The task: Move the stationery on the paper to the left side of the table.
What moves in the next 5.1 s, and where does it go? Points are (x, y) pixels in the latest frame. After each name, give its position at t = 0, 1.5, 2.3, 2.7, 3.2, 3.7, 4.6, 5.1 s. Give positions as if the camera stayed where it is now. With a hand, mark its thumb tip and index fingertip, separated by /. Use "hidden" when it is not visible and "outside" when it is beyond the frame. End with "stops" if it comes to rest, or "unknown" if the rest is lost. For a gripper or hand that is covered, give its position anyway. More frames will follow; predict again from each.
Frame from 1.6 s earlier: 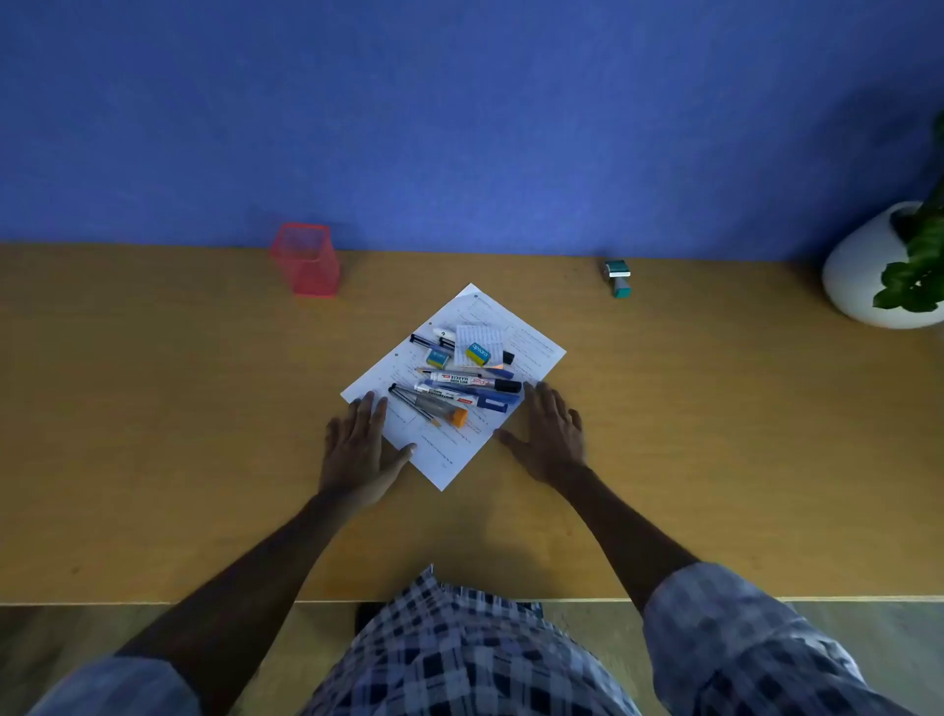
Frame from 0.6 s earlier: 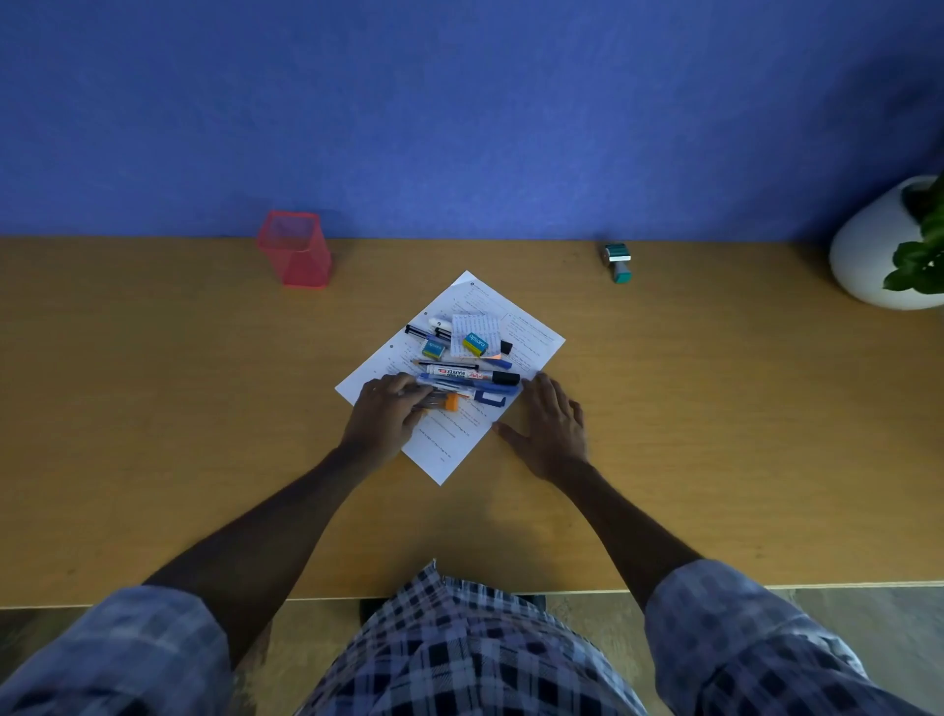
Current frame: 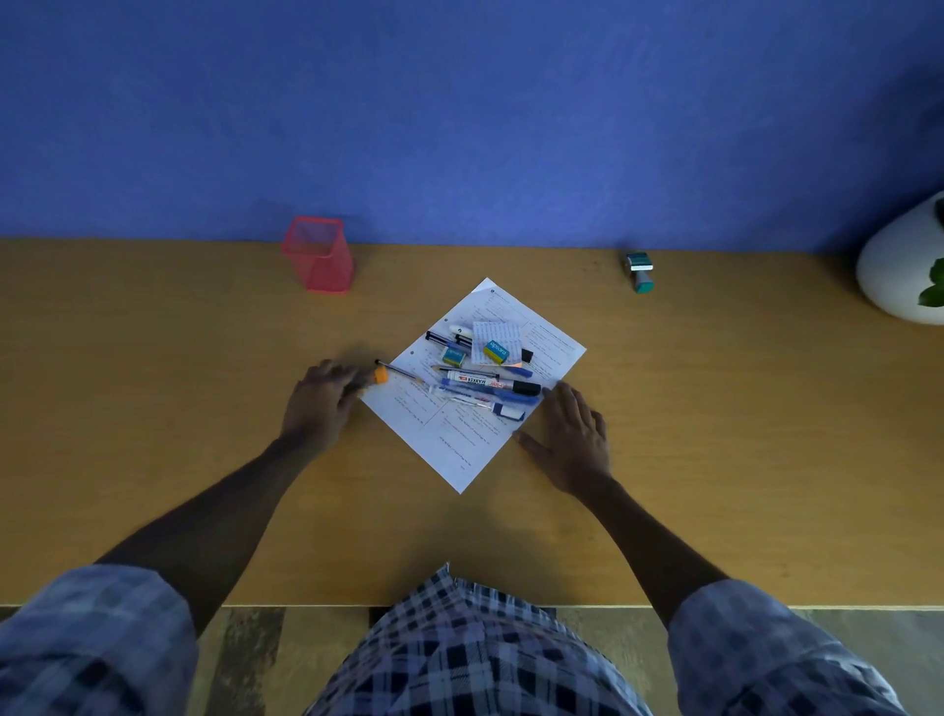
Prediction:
clear case with orange cap: (369, 378) (309, 376) stops
white marker with black cap: (493, 382) (493, 382) (493, 382) (493, 382) (509, 383) (478, 388) (333, 367) (320, 357)
white marker with blue cap: (479, 403) (479, 403) (479, 403) (479, 403) (509, 401) (479, 406) (342, 377) (331, 371)
left hand: (356, 395)/(354, 376) (372, 379)/(372, 383) (372, 381)/(373, 370) (468, 414)/(475, 381) (503, 403)/(514, 387) (474, 408)/(481, 393) (342, 387)/(335, 381) (339, 378)/(328, 370)

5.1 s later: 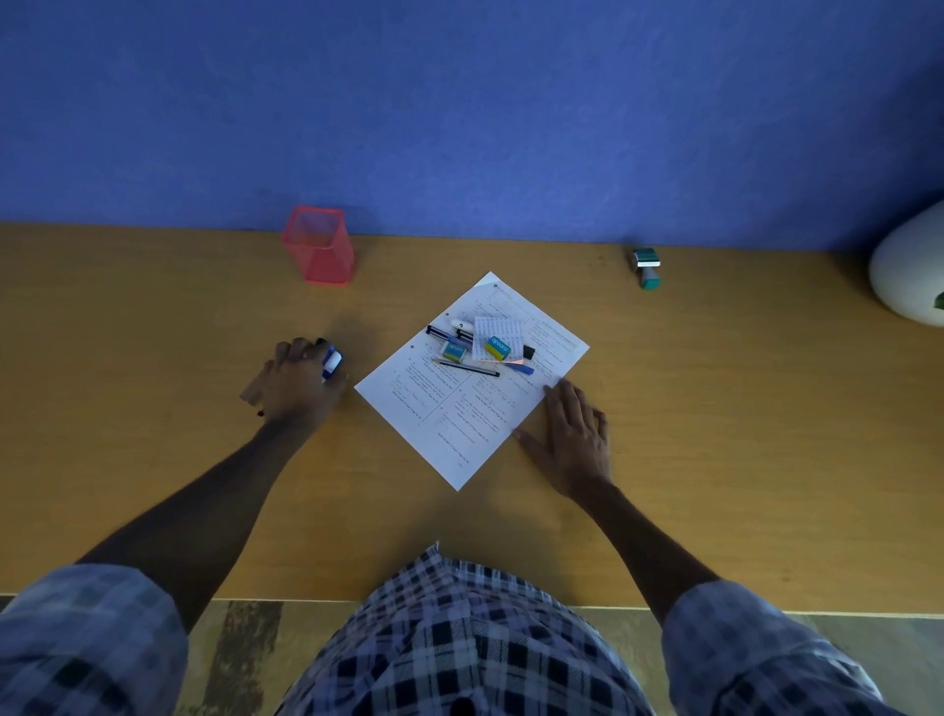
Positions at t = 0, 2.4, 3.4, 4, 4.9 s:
white marker with black cap: (319, 350) hidden (297, 372) stops
white marker with blue cap: (329, 365) (308, 386) stops
blue and yellow eraser: (497, 348) (497, 348) (500, 357) (397, 357) hidden
left hand: (338, 372)/(326, 363) (363, 375)/(349, 373) (492, 363)/(501, 345) (394, 361)/(392, 348) (411, 361)/(401, 330)

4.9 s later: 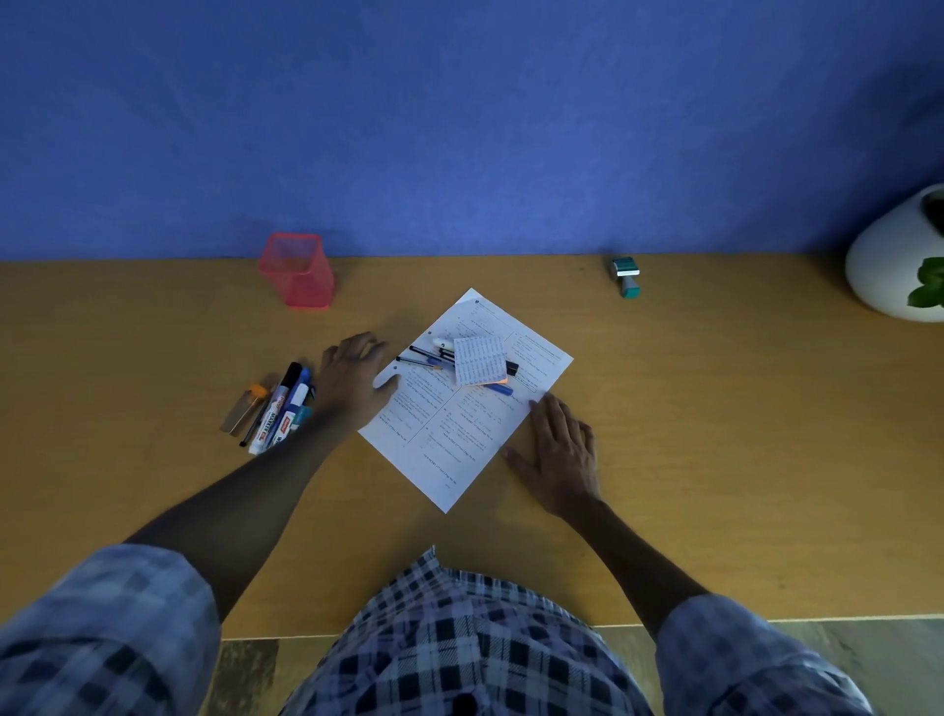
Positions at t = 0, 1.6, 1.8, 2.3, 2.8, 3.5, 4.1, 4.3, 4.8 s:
white marker with blue cap: (289, 415) (289, 415) (289, 415) (289, 415) (289, 415) (289, 415) (263, 434) (254, 437) (253, 459)
small lined notepad: (479, 359) (396, 347) (381, 349) (352, 348) (336, 353) (311, 361) (289, 364) (281, 365) (282, 372)
blue ballpoint pen: (493, 387) (419, 340) (404, 342) (368, 351) hidden hidden (332, 368) (324, 370) (325, 379)
left hand: (393, 383)/(383, 352) (418, 356)/(399, 338) (402, 358)/(381, 342) (368, 363)/(368, 330) (372, 359)/(375, 335) (364, 388)/(354, 354) (330, 389)/(326, 357) (325, 391)/(319, 358) (409, 441)/(390, 427)

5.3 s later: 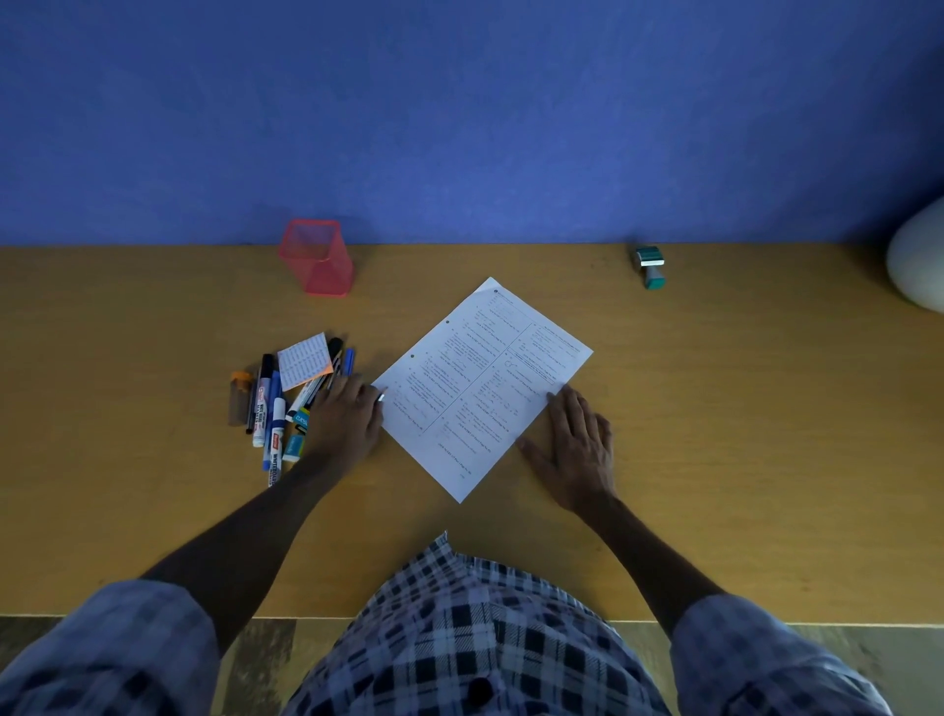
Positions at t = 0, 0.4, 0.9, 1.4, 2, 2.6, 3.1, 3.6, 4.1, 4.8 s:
printed paper sheet: (475, 385) (475, 385) (475, 385) (475, 385) (475, 385) (487, 382) (492, 378) (494, 372) stops
blue ballpoint pen: (348, 365) (348, 365) (348, 365) (340, 359) (335, 388) stops
short black pencil: (381, 397) hidden hidden hidden hidden (352, 402) stops
left hand: (375, 404)/(370, 398) (362, 404)/(366, 380) (372, 416)/(364, 381) (344, 413)/(346, 379) (388, 408)/(398, 378) (430, 436)/(421, 391) (448, 454)/(439, 410) (455, 449)/(442, 403) (455, 450)/(436, 402) (455, 446)/(438, 397)
right hand: (522, 437)/(556, 393) (523, 437)/(555, 394) (523, 439)/(556, 395) (522, 437)/(556, 395) (511, 424)/(547, 389) (523, 422)/(549, 386) (550, 405)/(557, 373) (553, 401)/(554, 370) stops

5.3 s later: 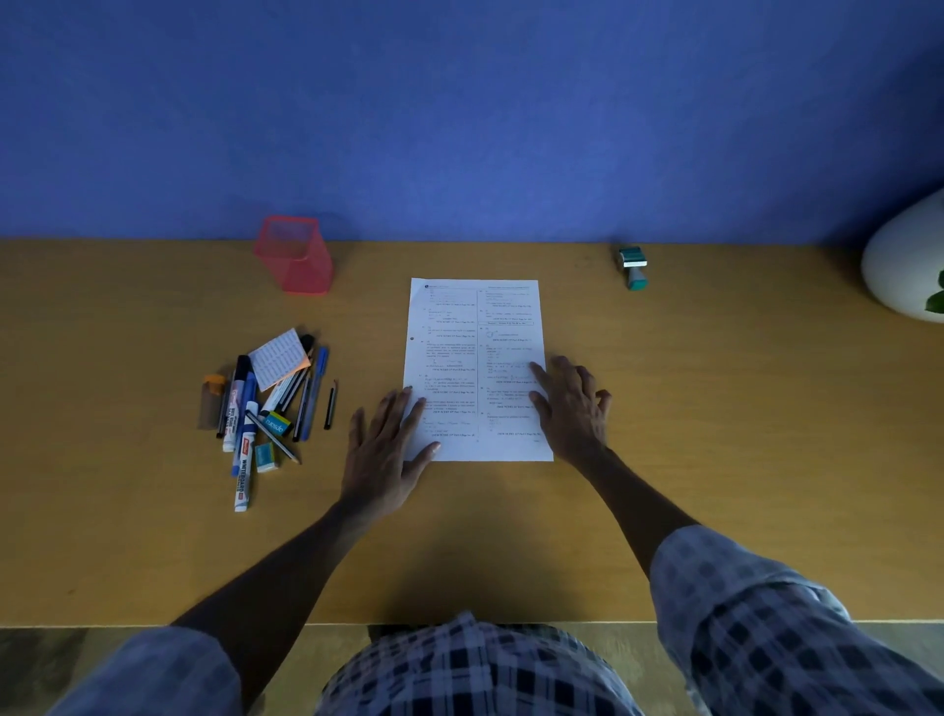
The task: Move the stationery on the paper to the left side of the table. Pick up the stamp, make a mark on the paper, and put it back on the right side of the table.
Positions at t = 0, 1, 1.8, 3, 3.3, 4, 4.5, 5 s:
teal and metal stamp: (633, 267) (633, 267) (634, 264) (646, 281) (641, 287) (576, 362) (536, 425) (519, 438)
left hand: (433, 445)/(418, 399) (423, 388)/(402, 350) (425, 382)/(404, 343) (426, 382)/(405, 344) stops
right hand: (533, 397)/(536, 366) (575, 352)/(590, 332) (628, 282)/(648, 276) (678, 281)/(644, 278) (649, 287)/(632, 286) (602, 364)/(587, 365) (546, 419)/(545, 425) (523, 434)/(529, 433)

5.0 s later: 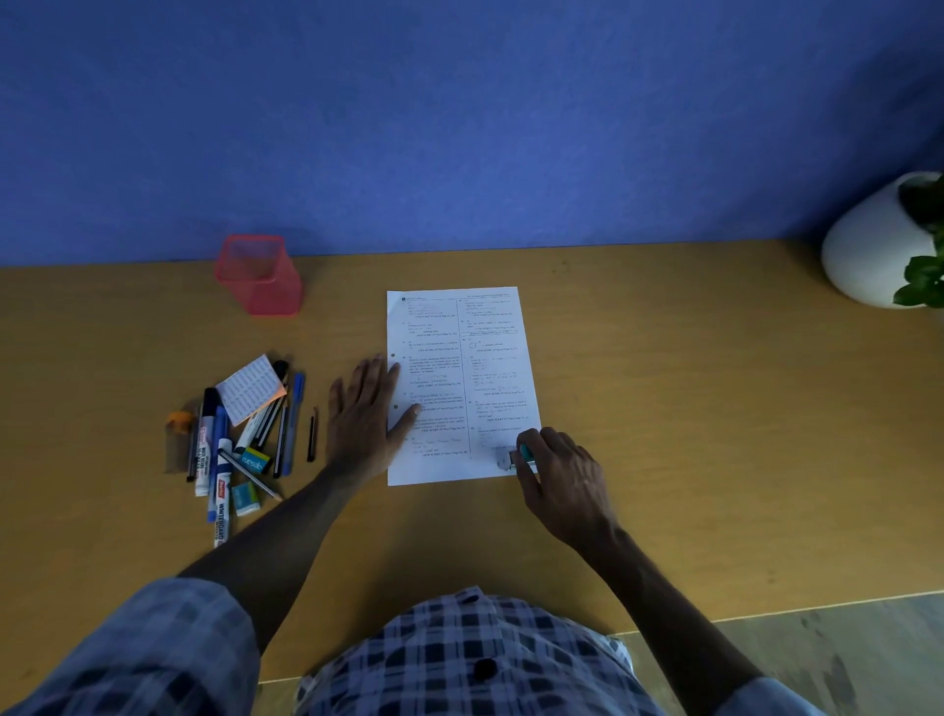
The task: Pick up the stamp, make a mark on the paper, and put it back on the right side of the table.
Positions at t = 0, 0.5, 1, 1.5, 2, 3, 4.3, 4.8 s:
teal and metal stamp: (515, 458) (506, 459) (505, 462) (506, 463) (557, 447) (634, 368) (596, 271) (594, 266)
right hand: (517, 453)/(523, 451) (511, 452)/(514, 454) (515, 463)/(515, 463) (515, 468)/(517, 466) (569, 436)/(564, 445) (641, 365)/(626, 363) (597, 280)/(607, 278) (596, 295)/(619, 276)

